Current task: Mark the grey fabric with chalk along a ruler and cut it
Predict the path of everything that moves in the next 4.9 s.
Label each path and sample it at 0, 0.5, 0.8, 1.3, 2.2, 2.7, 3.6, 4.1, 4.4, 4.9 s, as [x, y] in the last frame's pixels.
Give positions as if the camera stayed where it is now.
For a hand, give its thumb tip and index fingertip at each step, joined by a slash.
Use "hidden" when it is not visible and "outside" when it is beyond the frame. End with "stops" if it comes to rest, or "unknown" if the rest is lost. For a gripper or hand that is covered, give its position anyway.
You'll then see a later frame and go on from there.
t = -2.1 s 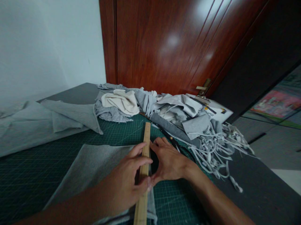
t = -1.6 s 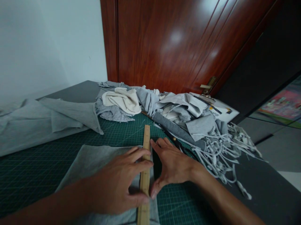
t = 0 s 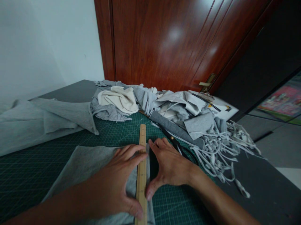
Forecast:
blue tailor's chalk: hidden hidden hidden hidden hidden [165, 145] [164, 144] [165, 144] [165, 144] [159, 148]
left hand: [141, 211]/[150, 158] [143, 215]/[152, 158] [143, 219]/[152, 158] [144, 215]/[152, 158] [139, 221]/[150, 157] [141, 216]/[151, 157] outside/[151, 158] [145, 224]/[151, 158] outside/[151, 158] [144, 222]/[148, 158]
right hand: [143, 207]/[145, 149] [143, 206]/[145, 148] [143, 207]/[146, 147] [144, 207]/[146, 144] [143, 205]/[147, 147] [168, 140]/[164, 134] [166, 146]/[163, 143] [165, 147]/[164, 144] [166, 146]/[165, 145] [158, 149]/[158, 148]

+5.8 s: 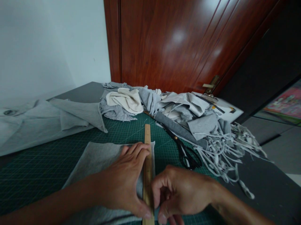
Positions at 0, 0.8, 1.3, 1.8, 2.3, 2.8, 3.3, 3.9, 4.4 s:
blue tailor's chalk: [157, 213] [154, 208] [152, 173] [152, 153] [153, 147] [150, 146] [153, 141] stops
left hand: [150, 221]/[154, 157] [153, 217]/[156, 154] [151, 214]/[151, 157] [150, 214]/[154, 158] [150, 214]/[154, 157] [150, 215]/[153, 159] [152, 217]/[156, 158] stops
right hand: outside/[159, 217] [157, 217]/[158, 212] [152, 185]/[154, 174] [151, 158]/[154, 154] [151, 153]/[155, 147] [148, 151]/[152, 145] [152, 144]/[153, 140] [155, 145]/[153, 141] [152, 142]/[154, 139]

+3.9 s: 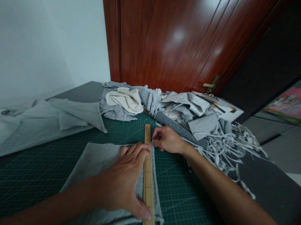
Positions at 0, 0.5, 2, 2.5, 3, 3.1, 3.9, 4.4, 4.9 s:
blue tailor's chalk: [153, 142] [153, 140] [151, 160] [152, 140] [151, 144] [151, 139] hidden hidden hidden
left hand: [151, 216]/[154, 158] [152, 218]/[156, 159] outside/[152, 160] [152, 219]/[153, 157] [152, 220]/[155, 158] [152, 219]/[155, 158] [152, 220]/[152, 161] [150, 219]/[150, 163] [150, 216]/[153, 160]
right hand: [155, 145]/[153, 141] [152, 143]/[154, 139] [154, 165]/[154, 162] [151, 142]/[154, 137] [149, 147]/[152, 142] [150, 141]/[152, 136] [151, 154]/[151, 150] [158, 170]/[156, 171] [157, 207]/[154, 214]

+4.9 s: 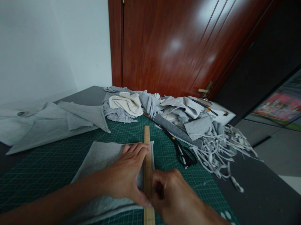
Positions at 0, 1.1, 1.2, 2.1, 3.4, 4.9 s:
wooden ruler: [148, 170] [149, 169] [148, 169] [144, 163] [135, 168] [143, 163]
square grey fabric piece: [119, 171] [119, 171] [119, 171] [123, 164] [126, 168] [126, 168]
left hand: [150, 203]/[153, 156] [151, 205]/[154, 162] [150, 194]/[153, 162] [132, 177]/[152, 171] [141, 156]/[150, 149] [145, 151]/[151, 146]
right hand: [156, 196]/[153, 200] [156, 141]/[152, 143] [153, 144]/[151, 142] [168, 203]/[161, 202] [149, 213]/[151, 152] [150, 202]/[149, 150]

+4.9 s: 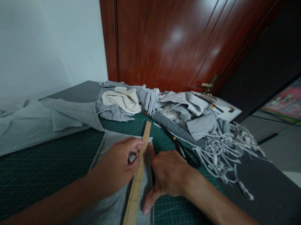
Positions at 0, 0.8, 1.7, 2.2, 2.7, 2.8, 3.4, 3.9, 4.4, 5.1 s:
wooden ruler: [139, 171] [140, 171] [144, 172] stops
left hand: [140, 157]/[149, 150] [136, 213]/[150, 145] [141, 210]/[152, 147] [145, 213]/[151, 147] [146, 219]/[153, 147] [147, 218]/[153, 146] [146, 217]/[152, 146] [149, 211]/[152, 146] [147, 212]/[153, 146] [144, 205]/[154, 151]
right hand: [146, 220]/[147, 153] [147, 219]/[147, 148] [146, 219]/[148, 146] [148, 220]/[148, 147] [150, 221]/[149, 148] [150, 220]/[149, 150] [150, 219]/[149, 151] [151, 220]/[149, 147] [149, 220]/[149, 148] outside/[128, 223]

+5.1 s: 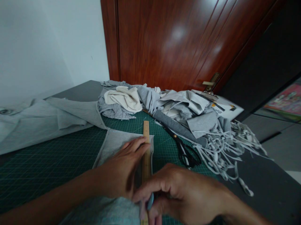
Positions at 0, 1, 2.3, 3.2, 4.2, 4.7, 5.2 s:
blue tailor's chalk: [150, 202] [156, 218] [155, 219] [151, 181] [152, 137] stops
left hand: [145, 198]/[155, 148] [149, 209]/[153, 148] [147, 203]/[152, 146] [149, 203]/[152, 146] [148, 207]/[152, 146] [149, 209]/[152, 147] [148, 206]/[151, 146]
right hand: [149, 219]/[130, 213] outside/[150, 218] outside [150, 188]/[156, 182] [151, 137]/[151, 137] [151, 134]/[151, 133] [153, 134]/[152, 134]

